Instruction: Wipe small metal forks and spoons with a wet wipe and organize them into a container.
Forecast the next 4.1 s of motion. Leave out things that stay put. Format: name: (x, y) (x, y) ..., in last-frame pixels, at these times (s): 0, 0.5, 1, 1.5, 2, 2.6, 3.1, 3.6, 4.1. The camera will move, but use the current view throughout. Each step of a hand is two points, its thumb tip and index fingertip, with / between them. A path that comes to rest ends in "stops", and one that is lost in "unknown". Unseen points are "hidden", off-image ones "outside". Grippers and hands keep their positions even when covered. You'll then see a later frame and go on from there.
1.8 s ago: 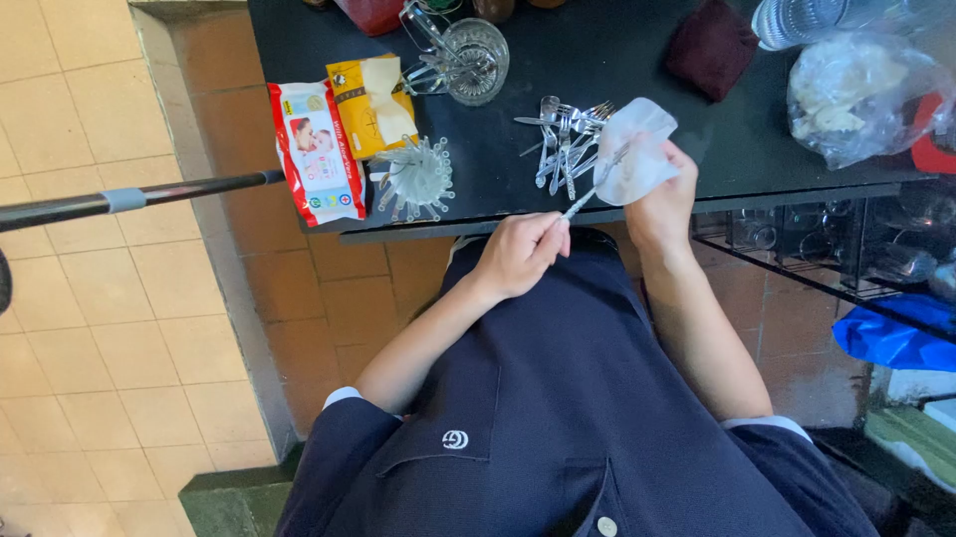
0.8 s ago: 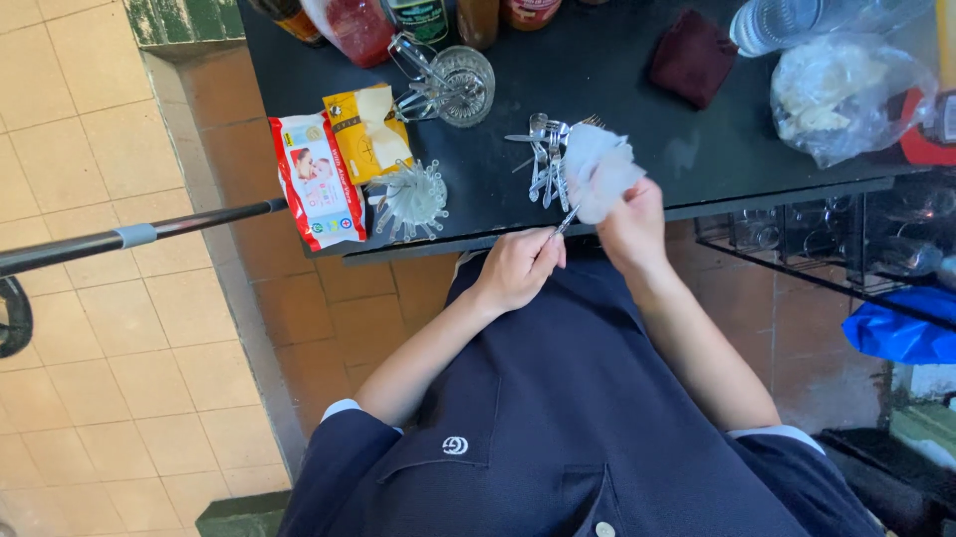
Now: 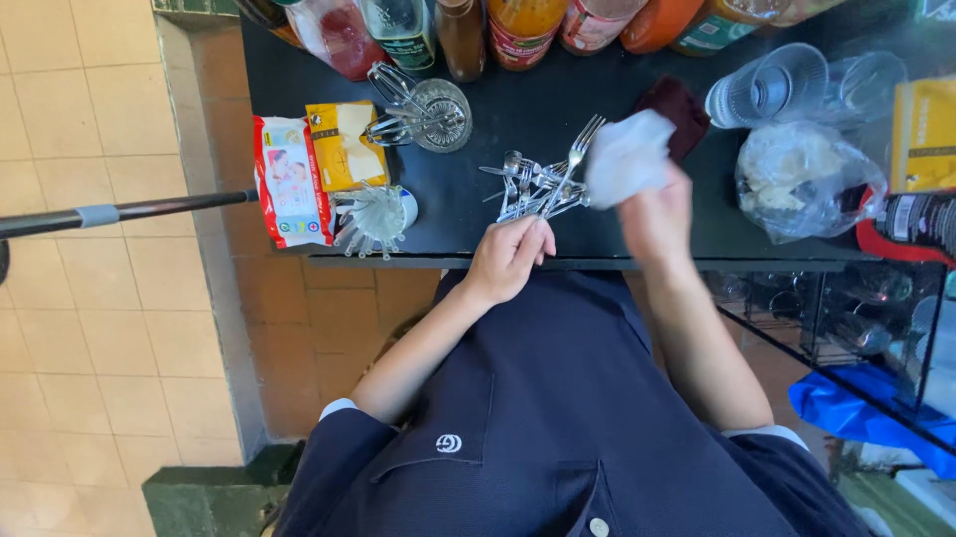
white wet wipe: (627, 157) (630, 141) (631, 142) (619, 157) (551, 224) (614, 184) (576, 205) (609, 179) (555, 236)
small metal fork: (569, 172) (601, 192) (598, 194) (573, 210) (560, 201) (568, 230) (556, 210) (567, 232) (568, 206)
left hand: (544, 224)/(546, 249) (584, 226)/(580, 247) (579, 231)/(578, 251) (553, 244)/(553, 260) (542, 250)/(548, 267) (546, 267)/(545, 289) (538, 258)/(544, 280) (549, 270)/(544, 286) (546, 260)/(550, 277)
right hand: (637, 157)/(619, 151) (621, 148)/(610, 130) (619, 144)/(607, 139) (606, 161)/(599, 154) (544, 230)/(521, 227) (604, 188)/(591, 176) (560, 209)/(549, 204) (596, 188)/(588, 165) (543, 241)/(519, 236)

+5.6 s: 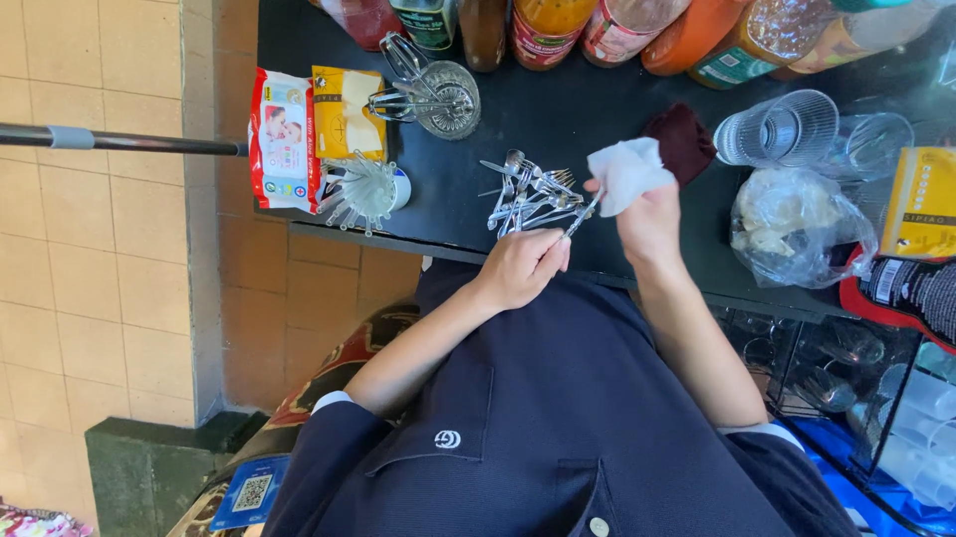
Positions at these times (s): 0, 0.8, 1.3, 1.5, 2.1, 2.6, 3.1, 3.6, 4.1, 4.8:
white wet wipe: (627, 173) (617, 177) (625, 171) (622, 173) (580, 224) (546, 254) (548, 256) (591, 202) (618, 176) (625, 168)
small metal fork: (589, 207) (581, 209) (588, 207) (587, 210) (574, 184) (522, 222) (517, 219) (572, 195) (581, 210) (584, 202)
left hand: (566, 242)/(557, 262) (563, 239)/(555, 259) (565, 247)/(556, 264) (567, 248)/(558, 265) (521, 196)/(519, 207) (514, 191)/(509, 198) (503, 179)/(496, 192) (555, 239)/(551, 238) (562, 241)/(546, 259) (563, 239)/(551, 260)
right hand: (613, 162)/(604, 159) (600, 170)/(596, 169) (612, 162)/(598, 159) (607, 166)/(599, 158) (570, 221)/(557, 228) (541, 258)/(528, 248) (546, 262)/(534, 255) (584, 185)/(563, 193) (603, 167)/(595, 165) (608, 158)/(599, 152)

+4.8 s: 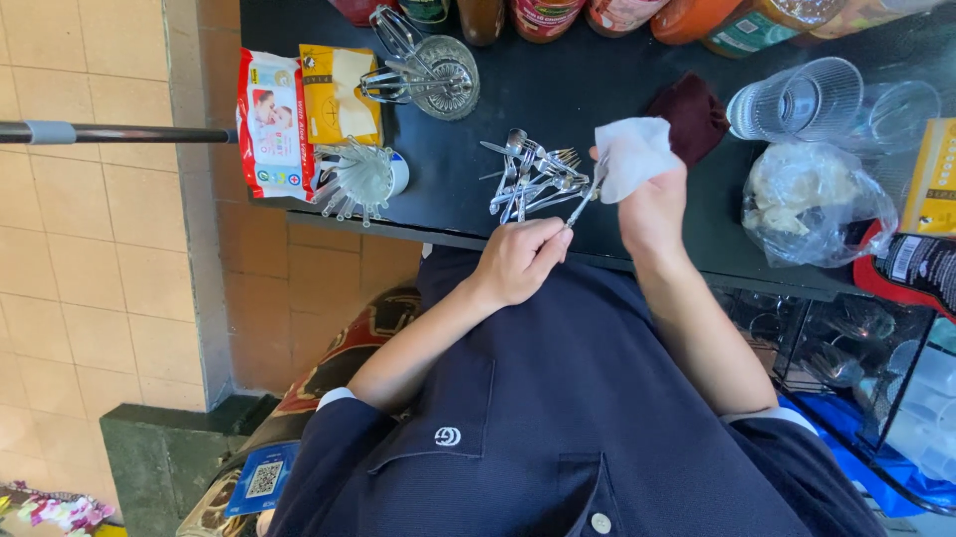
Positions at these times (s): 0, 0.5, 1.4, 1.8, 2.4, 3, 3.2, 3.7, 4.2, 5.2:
white wet wipe: (633, 155) (620, 164) (595, 175) (550, 221) (564, 213) (567, 221) (560, 220) (557, 226) (561, 220) (610, 188)
small metal fork: (590, 194) (584, 199) (571, 181) (532, 208) (503, 168) (501, 152) stops
small metal spoon: hidden hidden hidden hidden hidden hidden hidden (421, 82) (435, 100) (569, 194)
left hand: (568, 233)/(556, 254) (570, 233)/(555, 252) (563, 226)/(549, 246) (518, 196)/(512, 209) (493, 155)/(498, 147) (445, 117)/(418, 89) (437, 108)/(414, 89) (452, 129)/(425, 114) (440, 120)/(433, 117) (565, 226)/(555, 219)
right hand: (615, 145)/(606, 139) (591, 162)/(596, 151) (568, 176)/(568, 160) (546, 228)/(528, 217) (552, 214)/(541, 206) (553, 223)/(543, 211) (548, 219)/(536, 213) (545, 224)/(533, 214) (552, 224)/(538, 219) (586, 189)/(568, 175)

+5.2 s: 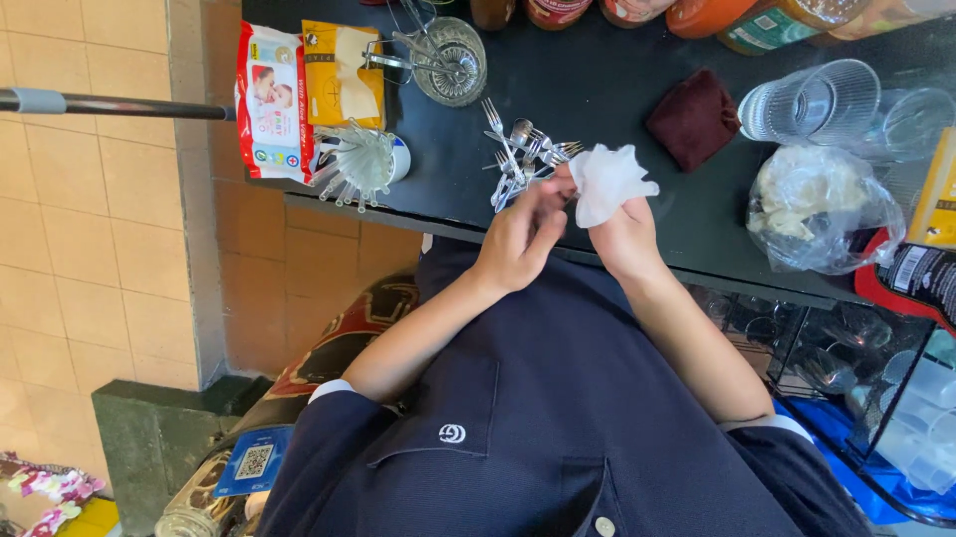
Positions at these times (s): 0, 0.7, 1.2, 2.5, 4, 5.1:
white wet wipe: (609, 182) (650, 155) (660, 141) (599, 205) (630, 236) (591, 170)
small metal spoon: (568, 186) (616, 166) (632, 171) (585, 223) (607, 254) (599, 163)
left hand: (562, 219)/(552, 212) (604, 201)/(599, 223) (616, 200)/(603, 217) (558, 248)/(540, 264) (569, 281)/(553, 283) (552, 210)/(539, 218)
right hand: (585, 182)/(567, 166) (644, 141)/(631, 113) (666, 119)/(614, 146) (593, 209)/(593, 202) (635, 231)/(626, 215) (596, 165)/(582, 155)

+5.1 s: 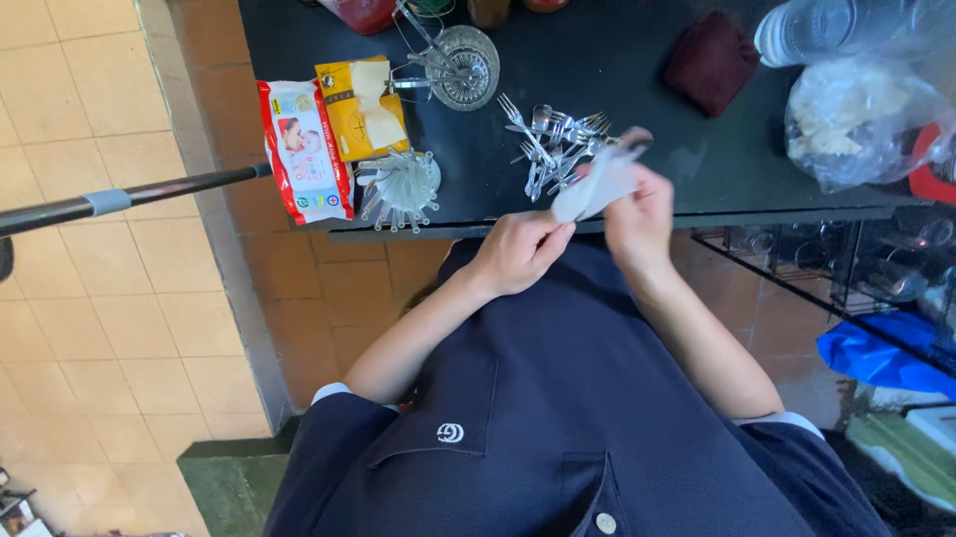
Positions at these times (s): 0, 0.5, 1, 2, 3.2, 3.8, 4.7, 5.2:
white wet wipe: (597, 183) (634, 123) (655, 114) (612, 130) (632, 104) (679, 76) (658, 88) (660, 67)
small metal spoon: (603, 176) (622, 150) (643, 138) (636, 95) (643, 103) (651, 107) (649, 124) (649, 113)
left hand: (568, 230)/(557, 238) (595, 193)/(577, 209) (618, 175)/(600, 193) (619, 161)/(612, 176) (619, 157)/(608, 168) (615, 153)/(598, 171) (623, 165)/(605, 179) (627, 156)/(612, 169)
right hand: (601, 177)/(585, 171) (644, 109)/(648, 86) (668, 99)/(663, 84) (617, 125)/(611, 116) (647, 89)/(636, 72) (679, 84)/(697, 27) (672, 81)/(665, 89) (684, 56)/(661, 52)

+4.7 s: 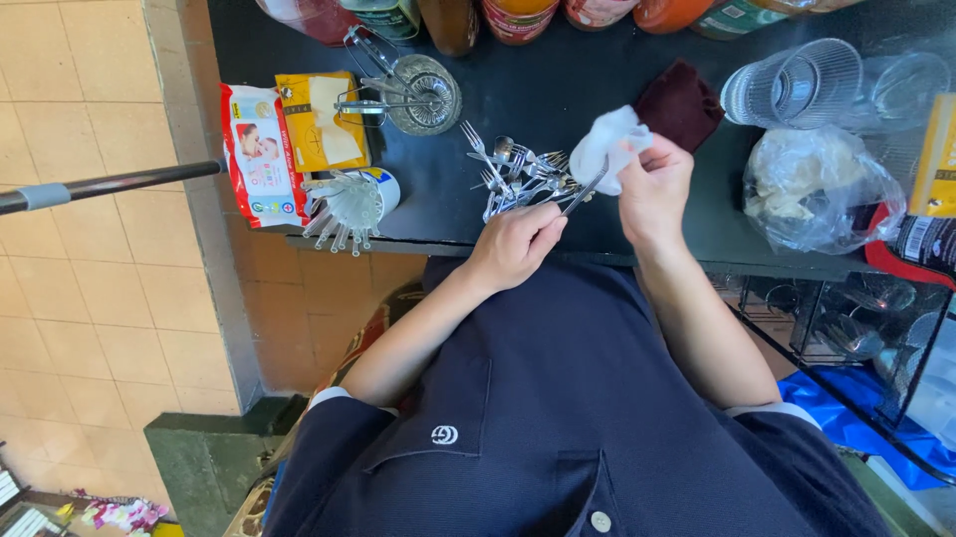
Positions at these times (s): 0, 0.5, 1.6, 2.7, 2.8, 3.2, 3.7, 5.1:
white wet wipe: (608, 148) (602, 136) (608, 134) (548, 169) (545, 174) (522, 237) (563, 313) (687, 140)
small metal spoon: (592, 185) (591, 177) (589, 172) (520, 205) (519, 209) (544, 215) (566, 281) (610, 213)
left hand: (563, 221)/(547, 231) (566, 215)/(553, 224) (556, 213)/(539, 225) (491, 241)/(482, 246) (492, 241)/(482, 248) (518, 267)/(518, 267) (563, 303)/(580, 289) (602, 231)/(599, 237)
right hand: (621, 143)/(614, 149) (624, 130)/(604, 122) (613, 137)/(607, 128) (568, 156)/(553, 162) (571, 162)/(547, 169) (535, 237)/(525, 235) (569, 301)/(565, 292) (692, 134)/(675, 125)

